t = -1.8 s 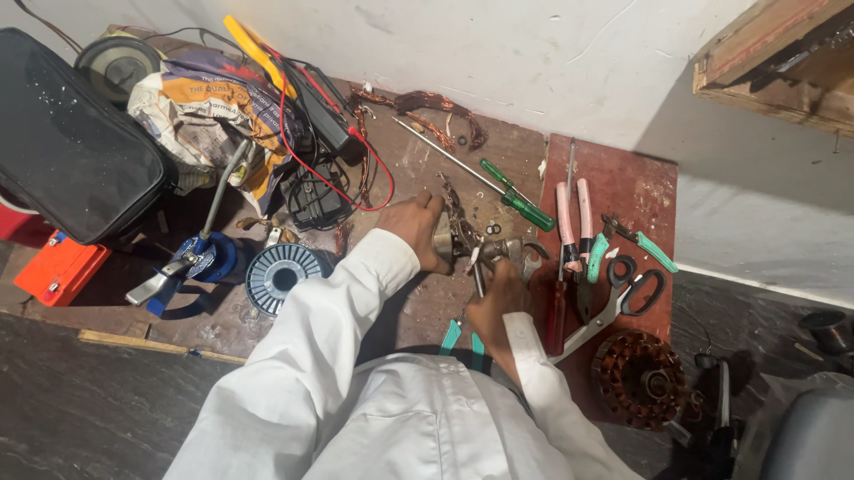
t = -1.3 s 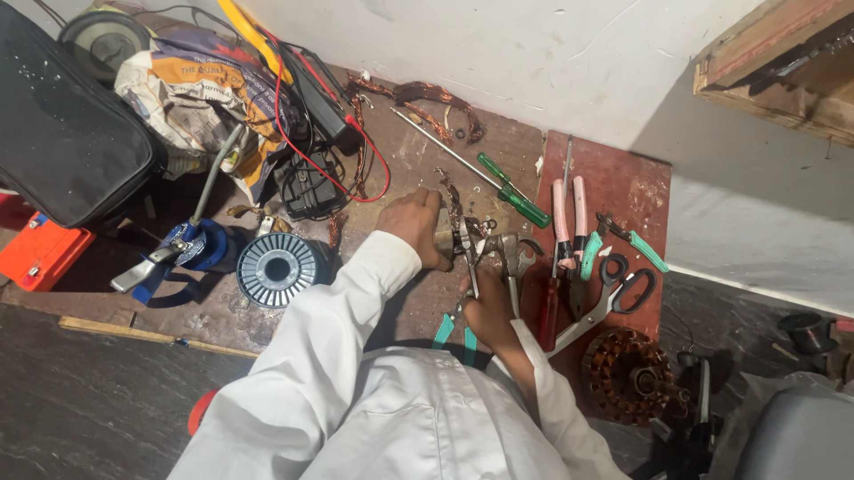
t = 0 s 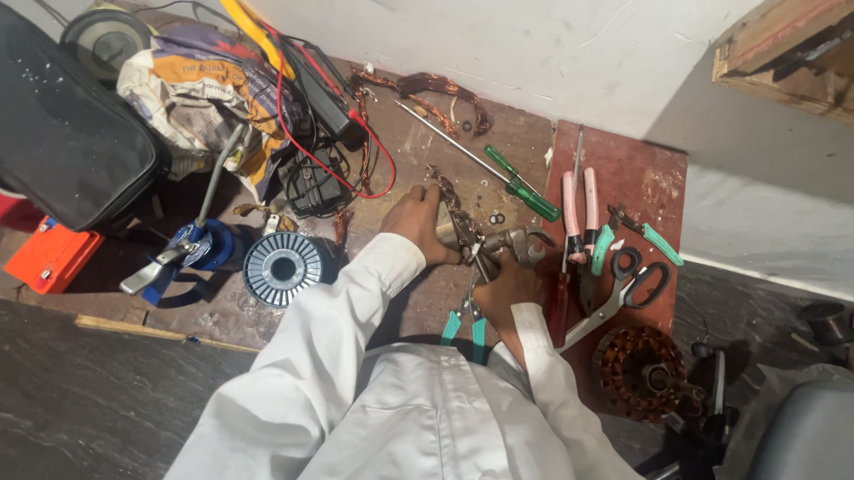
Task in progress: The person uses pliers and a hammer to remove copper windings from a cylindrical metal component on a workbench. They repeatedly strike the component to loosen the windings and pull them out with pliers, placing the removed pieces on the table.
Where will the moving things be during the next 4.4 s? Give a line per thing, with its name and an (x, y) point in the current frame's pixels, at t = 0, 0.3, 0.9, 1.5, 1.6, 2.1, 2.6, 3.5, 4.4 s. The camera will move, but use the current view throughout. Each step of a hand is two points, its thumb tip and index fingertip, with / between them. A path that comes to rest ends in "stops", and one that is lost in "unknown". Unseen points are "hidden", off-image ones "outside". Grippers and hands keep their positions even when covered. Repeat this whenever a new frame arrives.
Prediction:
cylindrical metal stator with copper windings: (452, 231) (454, 229) (447, 219) (444, 224) (447, 227) (446, 233) (429, 237) (452, 227) (449, 233)
bare metal pliers: (483, 265) (486, 264) (494, 244) (495, 251) (494, 259) (475, 267) (464, 269) (489, 265) (483, 269)
left hand: (456, 260)/(435, 191) (465, 259)/(429, 193) (473, 245)/(417, 207) (462, 249)/(421, 209) (459, 252)/(422, 207) (449, 267)/(441, 201) (440, 273)/(420, 209) (461, 253)/(429, 207) (470, 253)/(426, 208)
right hand: (487, 281)/(494, 268) (492, 277)/(500, 266) (503, 254)/(515, 240) (501, 278)/(486, 265) (500, 275)/(489, 267) (497, 289)/(484, 297) (457, 312)/(464, 303) (486, 306)/(500, 301) (483, 296)/(489, 293)

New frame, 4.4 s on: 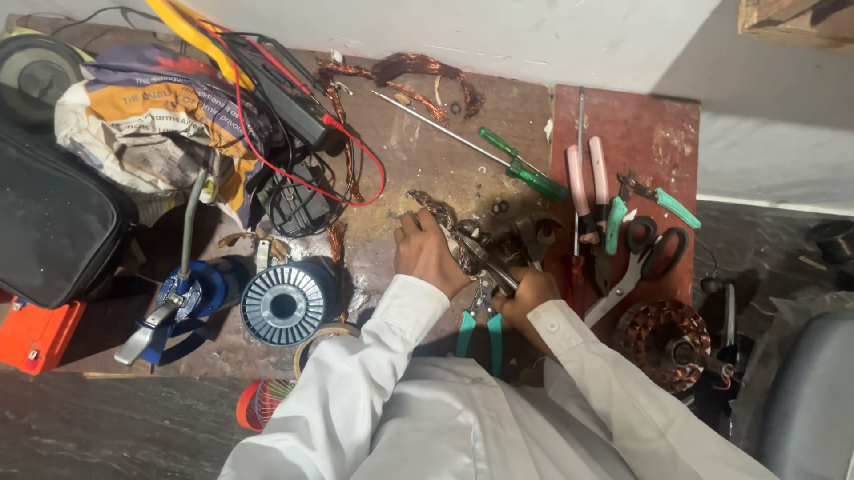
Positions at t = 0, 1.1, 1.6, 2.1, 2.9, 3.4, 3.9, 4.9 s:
cylindrical metal stator with copper windings: (454, 244) (462, 240) (456, 245) (456, 235) (467, 241) (472, 246) stops
bare metal pliers: (494, 271) (494, 272) (486, 272) (489, 262) (495, 266) (504, 269) (505, 286) (506, 278)
left hand: (478, 263)/(425, 221) (467, 281)/(447, 213) (468, 280)/(439, 210) (474, 269)/(426, 205) (475, 272)/(441, 210) (481, 270)/(442, 208) (478, 281)/(447, 208) (477, 284)/(448, 209)
right hand: (497, 300)/(502, 296) (483, 317)/(485, 314) (484, 309)/(488, 312) (490, 293)/(495, 292) (491, 295)/(499, 286) (501, 289)/(520, 258) (501, 317)/(496, 296) (522, 317)/(512, 276)

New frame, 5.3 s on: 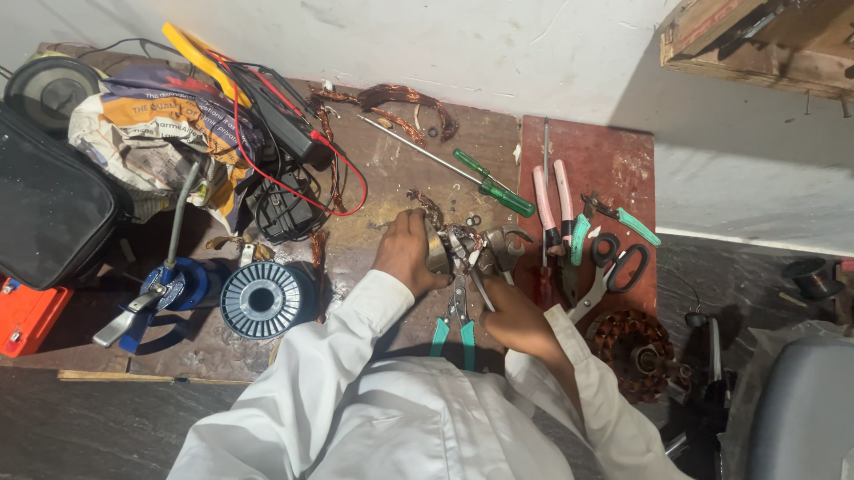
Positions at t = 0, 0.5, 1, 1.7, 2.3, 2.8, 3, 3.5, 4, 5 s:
bare metal pliers: (474, 276) (467, 274) (466, 266) (467, 270) (473, 262) (481, 272) (479, 268) (463, 276) (466, 276) (470, 234)
left hand: (444, 281)/(416, 210) (442, 282)/(419, 210) (437, 278)/(428, 211) (449, 280)/(418, 233) (457, 267)/(411, 222) (449, 276)/(418, 223) (449, 278)/(422, 220) (445, 284)/(429, 221) (442, 286)/(429, 222) (455, 241)/(431, 239)
right hand: (490, 315)/(484, 297) (481, 303)/(472, 285) (460, 300)/(465, 298) (474, 294)/(486, 257) (482, 286)/(496, 260) (486, 316)/(484, 293) (489, 293)/(487, 259) (472, 301)/(473, 263) (462, 300)/(481, 285) (487, 235)/(488, 222)

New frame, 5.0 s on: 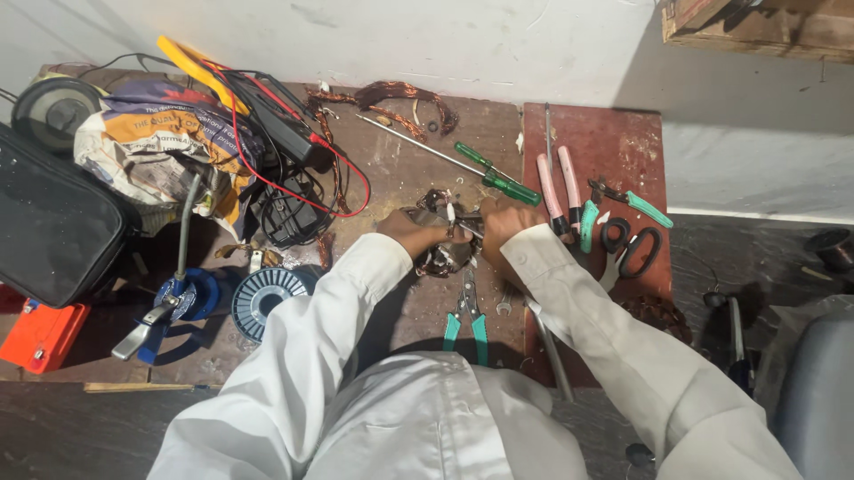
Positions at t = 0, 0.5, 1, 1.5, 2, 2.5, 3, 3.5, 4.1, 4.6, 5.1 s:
cylindrical metal stator with copper windings: (443, 237) (444, 230) (450, 231) (452, 228) (444, 208) (431, 213) (429, 237) (429, 245) (437, 250) stops
bare metal pliers: (475, 228) (494, 238) (490, 242) (487, 227) (481, 199) (467, 197) (476, 243) (471, 258) (468, 290) (483, 288) (487, 282)
left hand: (459, 237)/(436, 236) (420, 227)/(423, 199) (465, 226)/(436, 209) (455, 204)/(442, 202) (442, 176)/(443, 192) (424, 180)/(436, 189) (418, 240)/(407, 209) (411, 259)/(406, 217) (414, 263)/(415, 223) (437, 280)/(445, 212) (459, 277)/(413, 221)
right hand: (492, 228)/(493, 215) (490, 248)/(489, 238) (475, 256)/(486, 246) (487, 249)/(489, 237) (499, 207)/(499, 202) (483, 222)/(493, 184) (493, 263)/(500, 243) (484, 293)/(502, 247) (470, 316)/(454, 298) (488, 317)/(471, 307) (504, 309)/(500, 271)

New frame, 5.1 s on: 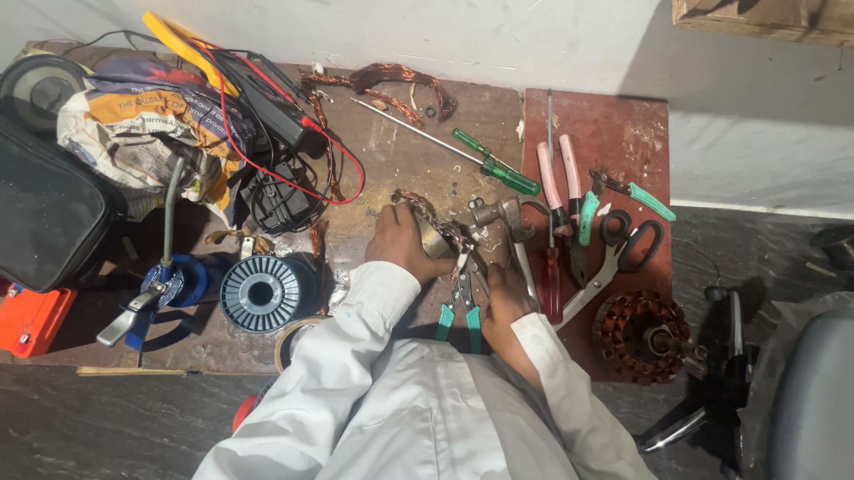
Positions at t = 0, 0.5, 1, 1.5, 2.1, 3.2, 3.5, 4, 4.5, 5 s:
cylindrical metal stator with copper windings: (435, 237) (440, 238) (438, 239) (438, 241) (438, 241) (441, 252) stops
bare metal pliers: (480, 273) (474, 274) (468, 284) (466, 284) (461, 276) (461, 270) (458, 266) (460, 275) (466, 278) (472, 281)
left hand: (452, 268)/(406, 210) (447, 278)/(412, 206) (443, 275)/(412, 207) (443, 279)/(413, 211) (438, 276)/(415, 210) (440, 289)/(423, 216) (437, 288)/(419, 218) (437, 294)/(423, 228) stops
right hand: (497, 302)/(494, 263) (471, 292)/(480, 247) (479, 309)/(476, 272) (483, 317)/(471, 278) (475, 299)/(480, 267) (475, 299)/(463, 292) (466, 286)/(464, 286) (456, 297)/(464, 287) (479, 327)/(474, 304) (483, 312)/(482, 299)

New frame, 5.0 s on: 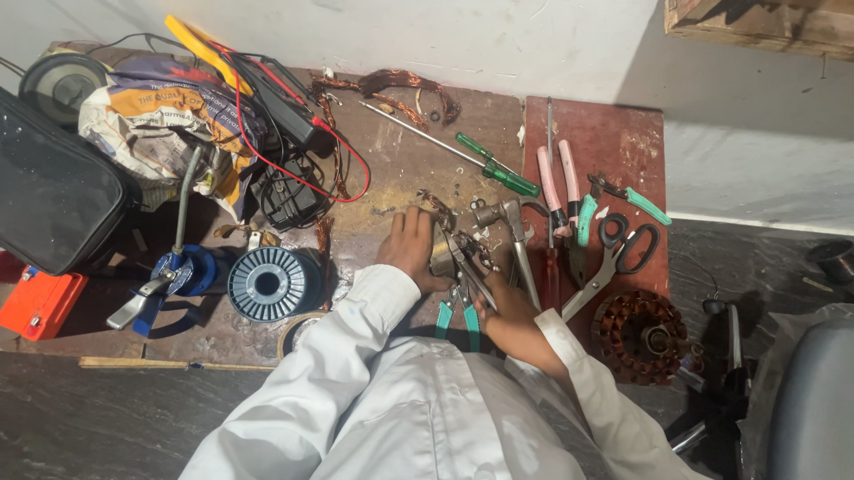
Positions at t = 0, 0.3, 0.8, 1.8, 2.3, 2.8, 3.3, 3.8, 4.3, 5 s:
bare metal pliers: (474, 275) (472, 273) (460, 261) (487, 264) (484, 268) (491, 279) (484, 279) (490, 277) (486, 286) (478, 280)
left hand: (446, 287)/(429, 219) (447, 285)/(429, 215) (445, 278)/(420, 221) (474, 268)/(425, 223) (472, 278)/(430, 222) (461, 270)/(437, 215) (459, 274)/(437, 218) (461, 283)/(434, 221) (453, 282)/(434, 222) (452, 282)/(426, 221)
right hand: (484, 304)/(483, 293) (478, 322)/(471, 305) (477, 292)/(483, 282) (495, 291)/(521, 269) (513, 305)/(507, 292) (506, 326)/(492, 315) (487, 320)/(484, 312) (499, 309)/(498, 303) (498, 319)/(499, 310) (493, 323)/(495, 320)

